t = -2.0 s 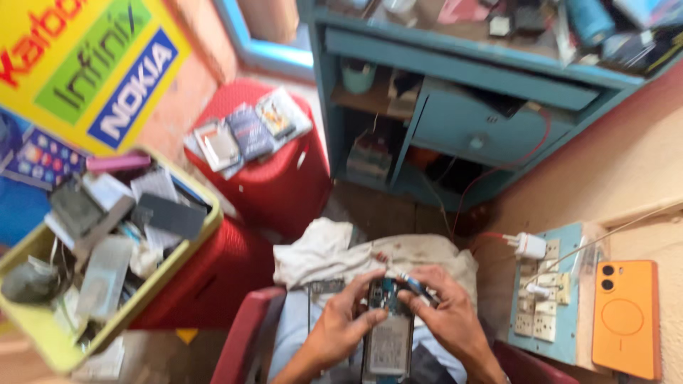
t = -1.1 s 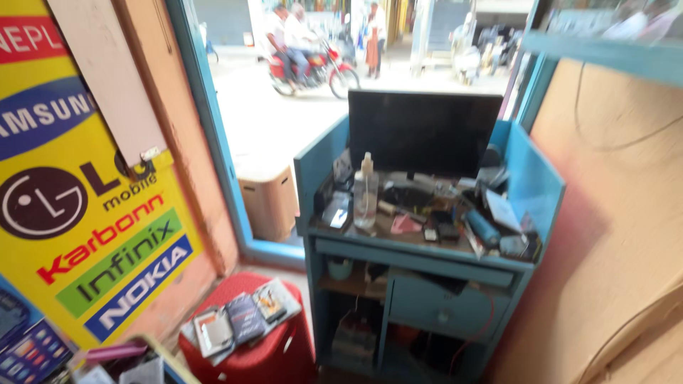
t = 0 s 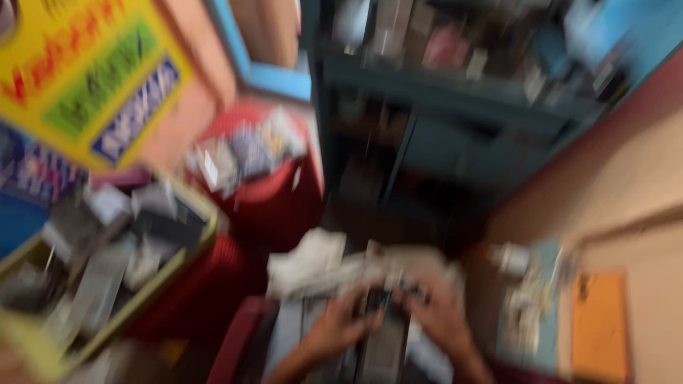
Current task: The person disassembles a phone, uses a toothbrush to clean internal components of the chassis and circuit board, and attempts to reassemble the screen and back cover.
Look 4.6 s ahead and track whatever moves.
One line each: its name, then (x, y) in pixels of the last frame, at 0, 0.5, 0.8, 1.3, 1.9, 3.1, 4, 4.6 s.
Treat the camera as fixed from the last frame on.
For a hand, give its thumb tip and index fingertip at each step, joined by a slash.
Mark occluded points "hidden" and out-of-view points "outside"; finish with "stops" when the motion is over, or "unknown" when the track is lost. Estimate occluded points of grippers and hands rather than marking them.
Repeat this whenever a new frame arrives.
opened phone chassis with battery: (384, 336) (370, 373) (367, 368) (364, 341) (360, 340) (357, 332) (351, 316) (356, 322)
toothbrush: (406, 283) (382, 308) (382, 313) (399, 318) (395, 295) (401, 295) (391, 300) (402, 307)
blue circuit board: (384, 301) (373, 339) (369, 336) (371, 347) (360, 344) (365, 328) (357, 322) (361, 328)
left hand: (376, 324)/(377, 290) (368, 361)/(369, 313) (364, 354)/(371, 330) (354, 344)/(362, 334) (344, 338)/(353, 331) (323, 293)/(325, 271) (350, 345)/(348, 305) (355, 350)/(355, 311)
right hand: (394, 294)/(397, 291) (384, 331)/(386, 323) (382, 335)/(385, 321) (390, 343)/(390, 333) (395, 329)/(391, 316) (385, 329)/(378, 312) (376, 332)/(375, 313) (384, 337)/(384, 322)

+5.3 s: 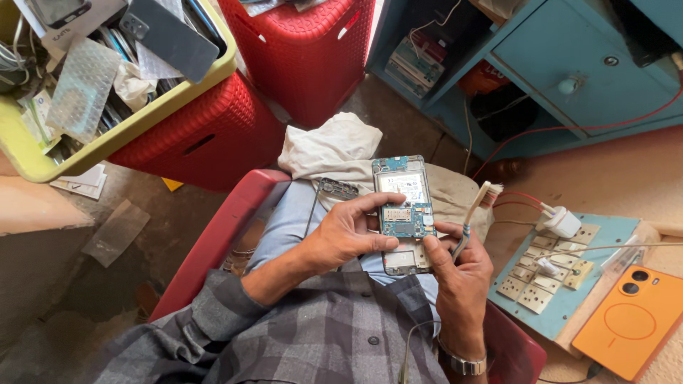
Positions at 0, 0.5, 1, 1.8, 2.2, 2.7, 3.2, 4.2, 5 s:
opened phone chassis with battery: (404, 213) (402, 216) (400, 216) (401, 211) (402, 212) (399, 208) (394, 201) (387, 186) (378, 185)
toothbrush: (471, 217) (470, 217) (466, 218) (466, 216) (473, 207) (478, 191) (475, 175) (468, 142) (446, 161)
blue circuit board: (408, 221) (407, 221) (405, 223) (405, 218) (403, 213) (393, 204) (387, 195) (372, 173) (373, 182)
left hand: (393, 244)/(406, 201) (394, 244)/(405, 202) (394, 248)/(405, 203) (392, 242)/(405, 197) (391, 233)/(399, 195) (387, 228)/(382, 189) (386, 220)/(375, 180) (371, 195)/(360, 161) (366, 214)/(361, 166)
right hand: (430, 241)/(434, 224) (431, 241)/(434, 226) (429, 242)/(433, 228) (430, 236)/(431, 223) (442, 232)/(440, 212) (445, 223)/(440, 203) (443, 211)/(436, 192) (448, 182)/(428, 172) (428, 199)/(414, 187)

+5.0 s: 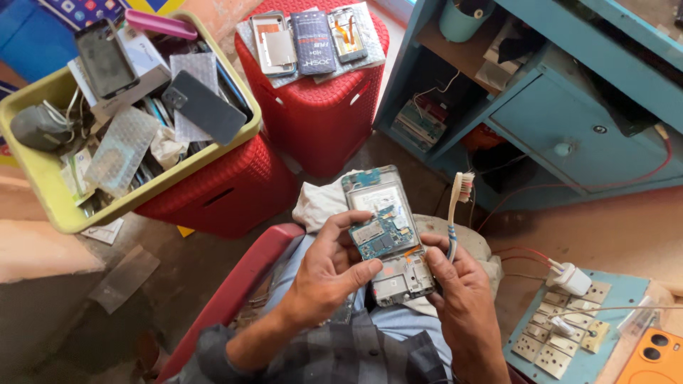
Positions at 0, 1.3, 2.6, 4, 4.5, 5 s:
opened phone chassis with battery: (387, 235) (394, 250) (385, 241) (383, 233) (385, 233) (403, 247)
toothbrush: (452, 213) (457, 234) (412, 289) (438, 263) (446, 254) (483, 237)
blue circuit board: (382, 233) (393, 257) (385, 285) (393, 278) (400, 277) (435, 276)
left hand: (375, 264)/(371, 216) (378, 281)/(390, 231) (372, 286)/(388, 234) (365, 291)/(385, 230) (376, 290)/(390, 238) (369, 263)/(352, 199)
right hand: (435, 250)/(422, 236) (427, 271)/(427, 255) (406, 301)/(413, 289) (409, 299)/(419, 265) (418, 295)/(423, 264) (452, 279)/(447, 257)

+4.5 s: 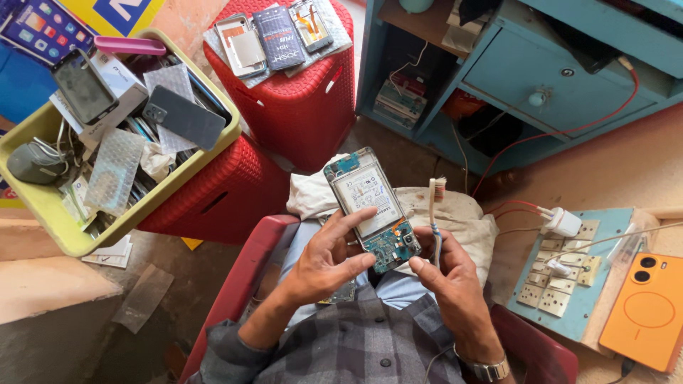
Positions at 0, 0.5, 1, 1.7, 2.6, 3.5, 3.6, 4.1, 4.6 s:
opened phone chassis with battery: (372, 209) (393, 220) (403, 266) (411, 262) (404, 260) stops
toothbrush: (433, 219) (465, 197) (439, 193) (455, 193) (450, 201) (447, 197) (447, 198) stops
blue circuit board: (393, 246) (427, 241) (432, 248) (414, 221) (407, 221) stops
left hand: (371, 261)/(376, 211) (359, 237)/(334, 181) (419, 248)/(419, 244) (393, 227)/(407, 226) (386, 227)/(401, 226) (386, 227)/(399, 225) (387, 229)/(400, 228) (394, 239)/(405, 230) (395, 239)/(406, 230)
right hand: (413, 261)/(414, 232) (443, 241)/(436, 222) (444, 232)/(433, 225) (442, 231)/(434, 226) (440, 243)/(427, 229) (435, 235)/(426, 229) stops

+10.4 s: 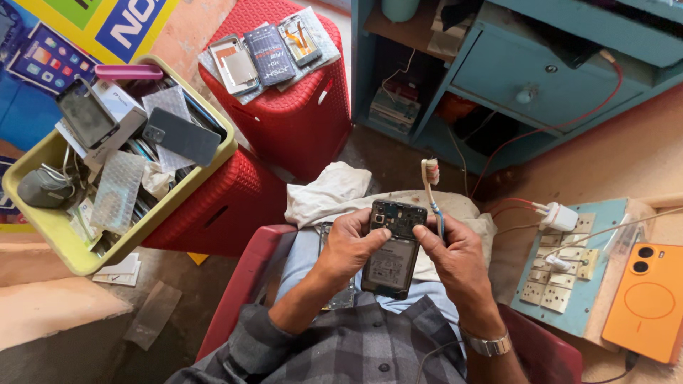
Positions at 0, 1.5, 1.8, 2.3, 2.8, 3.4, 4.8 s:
toothbrush: (431, 199) (446, 193) (447, 193) (446, 200) (444, 203) (431, 214) (451, 203)
left hand: (389, 231)/(398, 222) (386, 238)/(383, 231) (386, 242)/(385, 233) (382, 239)/(371, 216) (385, 242)/(379, 210) (382, 239)/(374, 207) (364, 235)/(367, 236)
right hand: (419, 229)/(416, 228) (430, 230)/(423, 228) (431, 229)/(426, 228) (426, 236)/(424, 232) (423, 238)/(421, 234) (414, 243)/(411, 237) (426, 241)/(423, 240)

